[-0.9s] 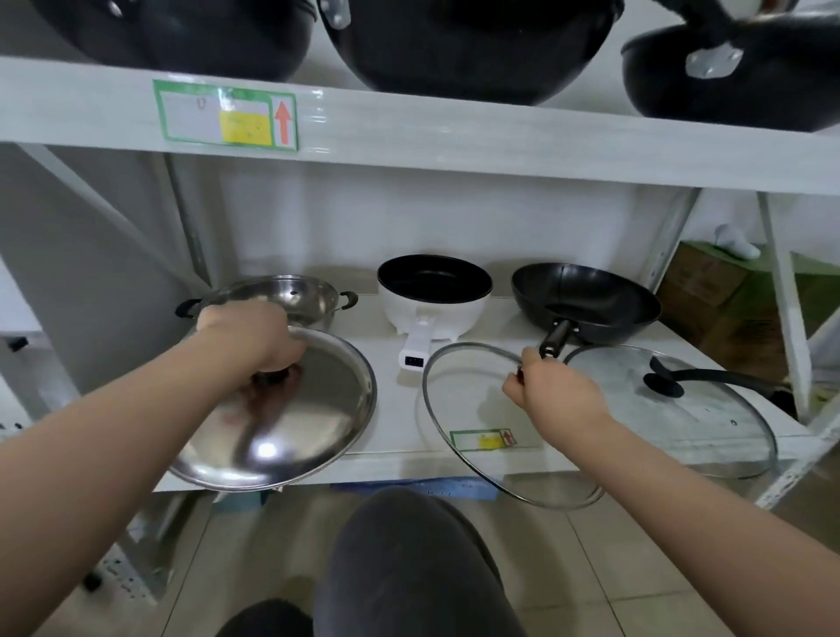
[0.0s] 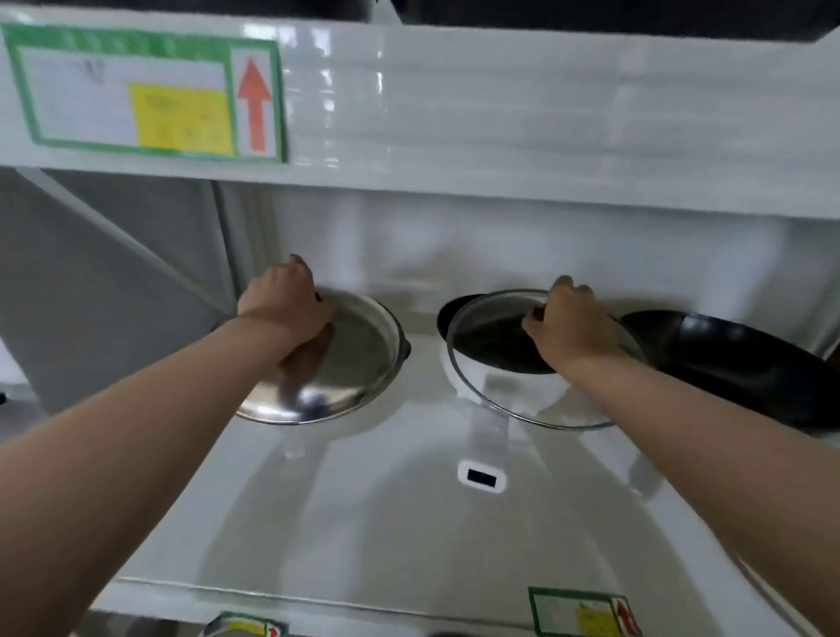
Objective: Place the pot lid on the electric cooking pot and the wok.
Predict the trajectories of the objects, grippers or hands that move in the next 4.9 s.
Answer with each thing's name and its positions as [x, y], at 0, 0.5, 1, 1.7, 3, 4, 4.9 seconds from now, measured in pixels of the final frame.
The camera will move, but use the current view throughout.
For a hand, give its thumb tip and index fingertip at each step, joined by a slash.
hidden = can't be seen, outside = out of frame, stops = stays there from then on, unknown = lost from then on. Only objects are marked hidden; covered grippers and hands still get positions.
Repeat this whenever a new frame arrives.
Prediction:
stainless steel lid with black knob: [310, 357] [310, 353] [309, 348] [311, 353] [336, 354] stops
glass lid with gold crown knob: [546, 359] [516, 340] [515, 334] stops
black wok: [728, 368] [728, 368] [728, 368] [728, 368] [728, 368] [696, 370] [682, 386]
left hand: [326, 298]/[295, 281] [320, 311]/[292, 296] [313, 308]/[296, 297] [316, 310]/[306, 299] [469, 324]/[460, 308] [748, 450]/[721, 388] [694, 470]/[702, 426]
right hand: [534, 308]/[557, 301] [501, 300]/[519, 290] [502, 293]/[517, 288] [503, 296]/[516, 292] [551, 343]/[566, 329] outside outside

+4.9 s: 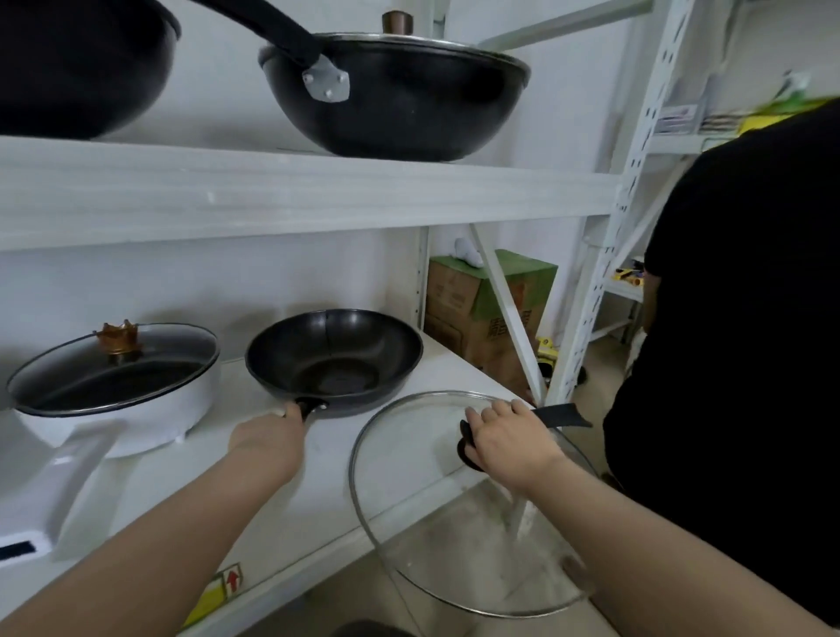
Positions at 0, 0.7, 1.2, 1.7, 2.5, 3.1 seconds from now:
large glass lid with long black handle: [479, 499] [392, 389] [344, 370] stops
black wok: [335, 359] [341, 381] [349, 399] stops
left hand: [280, 431]/[292, 393] [232, 484]/[257, 426] [230, 475]/[265, 426] [227, 467]/[259, 424] [232, 465]/[264, 425] [232, 465]/[263, 430]
right hand: [464, 432]/[474, 408] [375, 336]/[391, 336] [334, 329]/[345, 334] [329, 329]/[336, 341] [330, 329]/[342, 335] [328, 329]/[342, 334]

